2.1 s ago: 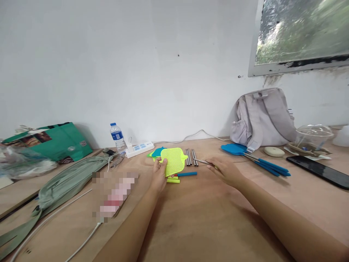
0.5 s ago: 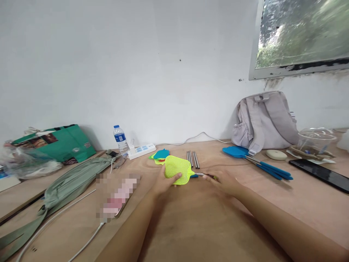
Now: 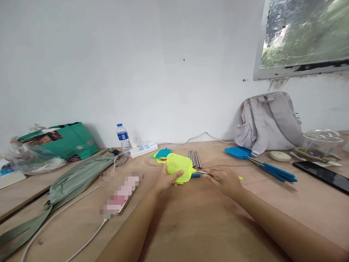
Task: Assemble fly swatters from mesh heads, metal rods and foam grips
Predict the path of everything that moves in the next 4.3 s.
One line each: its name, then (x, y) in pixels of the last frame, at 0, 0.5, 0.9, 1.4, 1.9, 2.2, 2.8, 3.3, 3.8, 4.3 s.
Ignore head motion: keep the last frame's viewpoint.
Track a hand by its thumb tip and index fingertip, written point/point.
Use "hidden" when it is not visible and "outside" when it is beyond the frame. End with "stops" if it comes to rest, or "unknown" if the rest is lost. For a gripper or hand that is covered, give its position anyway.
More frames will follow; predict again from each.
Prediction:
yellow mesh swatter head: (179, 168) (176, 162) (170, 163) (156, 160) (150, 157) (143, 163) (122, 162) (116, 164) (107, 167) (104, 168)
telescopic metal rod with yellow grip: (215, 175) (212, 175) (209, 176) (203, 169) (200, 170) (197, 171) (191, 165) (188, 167) (184, 168) (181, 171)
left hand: (184, 171)/(178, 165) (190, 173)/(193, 166) (185, 174)/(192, 171) (168, 167)/(175, 166) (184, 170)/(188, 166) (179, 169)/(183, 168) (160, 165)/(162, 164) (183, 172)/(184, 167) (179, 171)/(177, 169) (171, 172)/(171, 172)
right hand: (206, 176)/(202, 173) (205, 175)/(199, 171) (202, 176)/(195, 171) (209, 172)/(204, 169) (206, 173)/(200, 169) (205, 174)/(200, 171) (218, 168)/(214, 168) (213, 172)/(209, 169) (213, 171)/(209, 168) (218, 172)/(215, 172)

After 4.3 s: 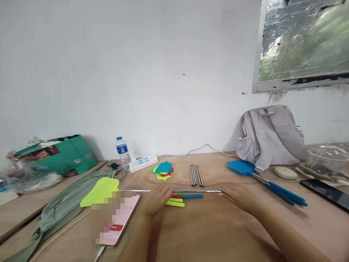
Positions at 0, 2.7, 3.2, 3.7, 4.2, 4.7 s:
yellow mesh swatter head: (101, 191) (109, 192) (122, 191) (144, 188) (158, 193) (173, 198)
telescopic metal rod with yellow grip: (183, 191) (209, 190) (216, 190) (209, 189) (207, 196) (210, 202)
left hand: (173, 193)/(172, 192) (119, 180)/(119, 174) (118, 186)/(114, 182) (139, 184)/(136, 184) (154, 186)/(150, 184) (168, 190)/(162, 186)

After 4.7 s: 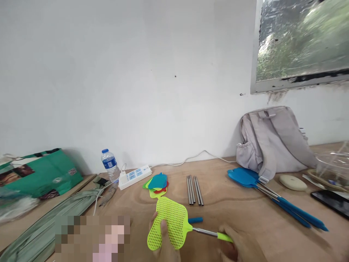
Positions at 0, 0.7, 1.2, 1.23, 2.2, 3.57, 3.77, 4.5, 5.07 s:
yellow mesh swatter head: (169, 223) (232, 173) (228, 186) stops
telescopic metal rod with yellow grip: (213, 234) (264, 192) (274, 211) stops
blue mesh swatter head: (158, 181) (158, 181) (158, 181) (158, 181) (159, 191) (174, 211) (175, 212) (173, 213) (173, 216)
metal rod: (200, 191) (200, 191) (200, 191) (200, 191) (205, 187) (207, 217) (210, 215) (210, 218) (209, 227)
left hand: (161, 221)/(155, 212) (153, 209)/(152, 205) (150, 204)/(153, 202) (149, 203)/(152, 200) (158, 199)/(161, 189) (168, 207)/(170, 202) (169, 207)/(171, 202) (177, 218)/(169, 202) (178, 224)/(169, 204)

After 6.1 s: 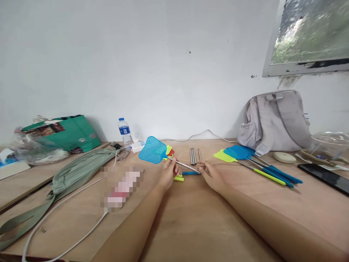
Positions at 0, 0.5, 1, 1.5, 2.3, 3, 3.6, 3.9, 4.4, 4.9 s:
blue mesh swatter head: (153, 150) (140, 160) (141, 160) (147, 158) (146, 154) (157, 151) (160, 145) (163, 143) (156, 151) (158, 152)
metal rod: (184, 165) (172, 160) (175, 160) (181, 163) (182, 165) (186, 166) (185, 167) (187, 162) (181, 169) (183, 168)
blue foam grip: (190, 173) (195, 169) (211, 161) (205, 168) (203, 173) (203, 174) (198, 177) (202, 175) (198, 181) (197, 178)
left hand: (176, 158)/(178, 162) (161, 154)/(165, 159) (164, 155)/(166, 159) (169, 156)/(171, 161) (168, 156)/(170, 161) (178, 158)/(186, 159) (181, 159)/(188, 162) (162, 150)/(169, 149) (154, 151)/(153, 148) (157, 151)/(157, 149)
right hand: (200, 168)/(195, 163) (202, 171)/(199, 169) (205, 167)/(206, 167) (208, 168)/(204, 167) (200, 175)/(200, 171) (198, 177)/(199, 174) (194, 178)/(192, 176) (199, 175)/(193, 169) (192, 181)/(191, 188) (194, 175)/(190, 181)

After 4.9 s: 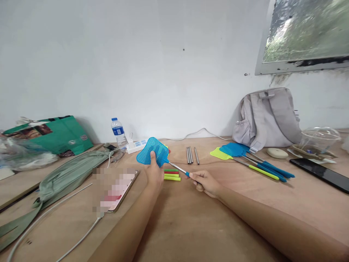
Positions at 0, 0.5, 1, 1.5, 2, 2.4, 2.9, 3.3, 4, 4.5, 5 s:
blue mesh swatter head: (153, 152) (156, 152) (198, 125) (232, 145) stops
metal rod: (178, 168) (180, 167) (212, 144) (249, 154) (254, 155) stops
blue foam grip: (193, 178) (196, 178) (222, 156) (274, 167) (279, 169) stops
metal rod: (196, 155) (196, 155) (196, 155) (196, 155) (196, 155) (200, 157) (216, 144) (204, 170) (198, 170) (199, 169) (204, 174)
yellow foam grip: (172, 178) (172, 178) (172, 178) (172, 178) (172, 178) (174, 179) (176, 178) (176, 178) (176, 179) (179, 176) (185, 178)
left hand: (152, 151)/(152, 149) (159, 153)/(158, 151) (159, 157)/(157, 154) (155, 160)/(153, 158) (165, 166)/(167, 166) (176, 183)/(182, 180) (179, 181)/(182, 180) (176, 181)/(181, 179) (179, 182)/(182, 180) (184, 177)/(185, 175) (192, 180)/(193, 179)
right hand: (190, 174)/(187, 180) (190, 179)/(187, 175) (217, 155)/(215, 153) (256, 158)/(258, 158) (201, 164)/(197, 161) (202, 163)/(205, 164) (212, 150)/(214, 151) (192, 173)/(195, 172) (195, 170)/(193, 171) (197, 168)/(194, 170) (197, 172)/(194, 175)

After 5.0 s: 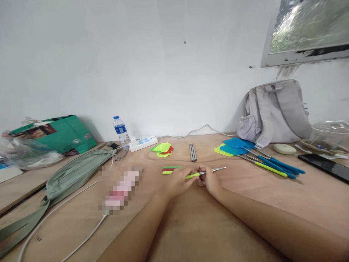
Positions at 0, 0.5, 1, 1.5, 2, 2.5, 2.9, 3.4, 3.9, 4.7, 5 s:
metal rod: (209, 171) (214, 173) (213, 166) (215, 162) (211, 160) (210, 159) (215, 157) (228, 150) (236, 149) (230, 154) (238, 151)
yellow foam grip: (192, 176) (195, 179) (197, 171) (199, 180) (208, 178) (211, 177) (208, 178) (225, 166) (228, 165) stops
yellow mesh swatter head: (162, 147) (162, 147) (162, 147) (163, 147) (162, 152) (162, 151) (153, 151) (169, 156) stops
left hand: (197, 177)/(197, 176) (201, 181)/(201, 181) (192, 171)/(193, 163) (160, 157)/(166, 149) (162, 160)/(165, 153) (163, 154)/(164, 152) (153, 155)/(151, 155) (165, 157)/(163, 156) stops
right hand: (201, 169)/(198, 172) (200, 173)/(200, 179) (202, 164)/(201, 171) (203, 160)/(205, 169) (204, 158)/(208, 166) (204, 158)/(208, 165) (209, 152)/(212, 162) (226, 146)/(222, 146) (239, 134)/(240, 152) (228, 142)/(227, 154) (242, 138)/(231, 154)

